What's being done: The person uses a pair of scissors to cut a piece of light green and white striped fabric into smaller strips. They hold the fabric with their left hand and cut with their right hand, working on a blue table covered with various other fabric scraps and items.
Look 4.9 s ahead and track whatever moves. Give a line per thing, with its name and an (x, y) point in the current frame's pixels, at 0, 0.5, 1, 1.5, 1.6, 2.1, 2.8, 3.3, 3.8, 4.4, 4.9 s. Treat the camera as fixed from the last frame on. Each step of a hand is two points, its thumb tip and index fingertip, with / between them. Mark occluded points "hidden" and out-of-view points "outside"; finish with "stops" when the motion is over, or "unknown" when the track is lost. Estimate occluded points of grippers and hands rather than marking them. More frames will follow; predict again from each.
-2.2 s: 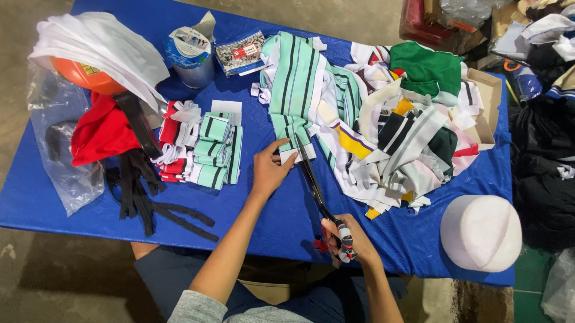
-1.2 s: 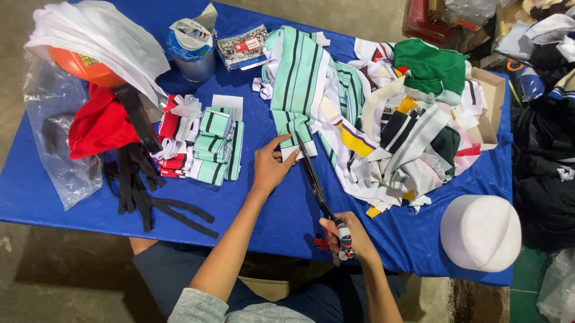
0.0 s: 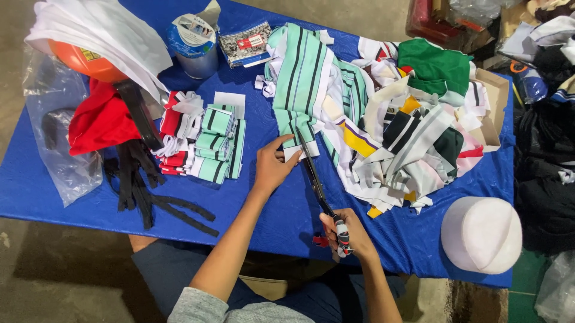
large black scissors with cloth-wrapped handles: (321, 195) (321, 193) (320, 194) (358, 213) (380, 205) (360, 175) (326, 177) (330, 198) (323, 204) (316, 197) (312, 185)
left hand: (298, 152)/(293, 135) (300, 152)/(294, 135) (300, 153)/(294, 135) (288, 145)/(286, 129) (286, 146)/(286, 128) (324, 189)/(326, 165) (304, 144)/(294, 105) (295, 153)/(288, 119) (295, 152)/(287, 118) (296, 153)/(284, 119) (296, 152)/(282, 118)
right hand: (318, 217)/(328, 234) (317, 212)/(324, 232) (319, 213)/(326, 230) (361, 242)/(366, 255) (375, 229)/(382, 244) (343, 190)/(349, 212) (321, 196)/(326, 213) (334, 219)/(342, 238) (332, 229)/(338, 250) (311, 214)/(320, 231) (306, 206)/(317, 224)

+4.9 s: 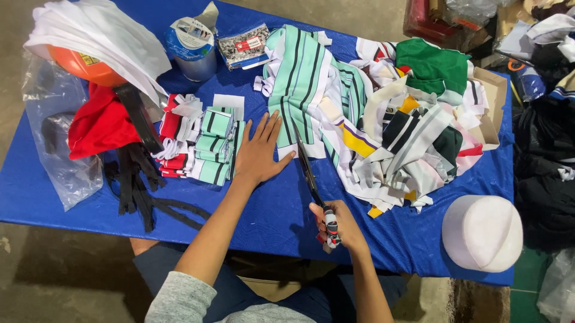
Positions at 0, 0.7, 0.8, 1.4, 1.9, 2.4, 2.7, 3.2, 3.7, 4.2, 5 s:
left hand: (296, 153)/(282, 119) (292, 155)/(286, 135) (293, 159)/(288, 147) (290, 151)/(288, 151) (290, 152)/(287, 155) (287, 152)/(286, 155) (287, 153)/(288, 154) (288, 154)/(289, 154) (289, 155)/(288, 155) (283, 141)/(275, 141) (294, 148)/(293, 139)

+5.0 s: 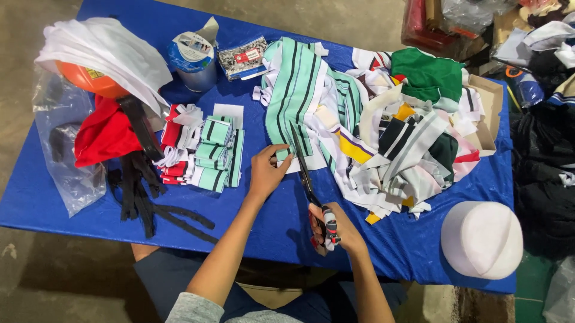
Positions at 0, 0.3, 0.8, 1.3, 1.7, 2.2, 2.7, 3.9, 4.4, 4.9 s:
left hand: (290, 155)/(289, 146) (290, 157)/(288, 144) (289, 158)/(288, 144) (289, 158)/(288, 144) (289, 159)/(289, 147) (288, 157)/(290, 147) (277, 136)/(259, 133) (281, 142)/(278, 142) stops
right hand: (304, 219)/(306, 224) (308, 222)/(302, 227) (315, 213)/(312, 222) (313, 212)/(313, 222) (304, 212)/(312, 221) (305, 222)/(309, 221) (308, 212)/(310, 221) (305, 197)/(314, 213) (333, 203)/(340, 217) (305, 201)/(312, 219)

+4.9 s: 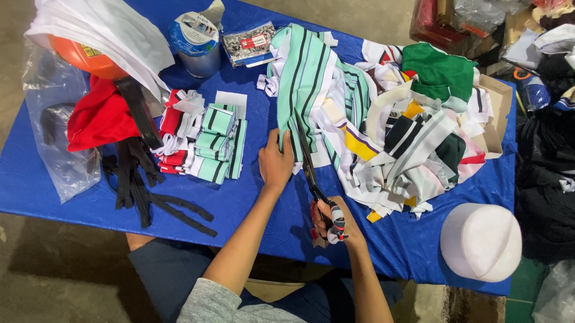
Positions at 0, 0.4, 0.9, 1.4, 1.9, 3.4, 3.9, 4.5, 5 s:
left hand: (286, 132)/(284, 133) (286, 134)/(286, 135) (292, 136)/(288, 144) (292, 138)/(290, 147) (292, 138)/(290, 148) stops
right hand: (306, 198)/(313, 217) (304, 205)/(310, 225) (306, 204)/(308, 224) (300, 210)/(307, 226) (307, 203)/(308, 222) stops

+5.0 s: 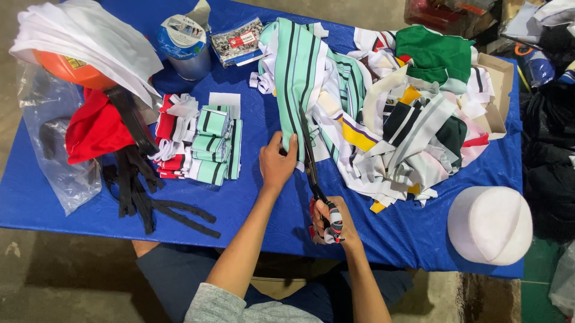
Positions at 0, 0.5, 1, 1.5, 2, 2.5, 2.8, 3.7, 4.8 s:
large black scissors with cloth-wrapped handles: (313, 178) (313, 177) (312, 177) (312, 177) (322, 189) (361, 200) (327, 205) (307, 191) (305, 195)
mint green striped fabric with white edges: (297, 81) (296, 81) (295, 80) (297, 80) (295, 80) (300, 84) (298, 86) (295, 89) (298, 95)
left hand: (291, 136)/(290, 147) (292, 135)/(291, 145) (291, 135)/(291, 145) (291, 135)/(290, 145) (263, 114)/(263, 120) (322, 168)/(328, 154) (282, 135)/(271, 122) (280, 143)/(273, 159) (281, 152)/(283, 154)
right hand: (310, 198)/(312, 220) (312, 197)/(315, 221) (311, 199)/(313, 220) (312, 198)/(315, 220) (330, 210)/(338, 231) (369, 224)/(363, 242) (331, 223)/(335, 243) (300, 212)/(307, 230) (320, 211)/(309, 227)

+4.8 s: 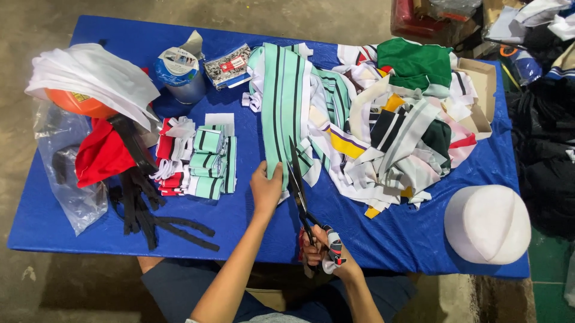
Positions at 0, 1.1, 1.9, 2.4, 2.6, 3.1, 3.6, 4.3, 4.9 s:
large black scissors with cloth-wrapped handles: (301, 205) (297, 196) (295, 198) stops
left hand: (273, 165)/(276, 168) (280, 166)/(274, 160) (283, 164)/(273, 157) (281, 166)/(275, 159) (281, 167)/(284, 165) (282, 167)/(284, 165) (283, 146)/(269, 162) (278, 157)/(279, 165) (279, 156)/(276, 168)
right hand: (316, 221)/(307, 237) (309, 206)/(302, 223) (303, 219)/(305, 221) (302, 215)/(298, 229) (297, 210)/(298, 230) (296, 212)/(298, 233) (300, 212)/(301, 232) (296, 209)/(297, 231) (293, 208)/(296, 231)

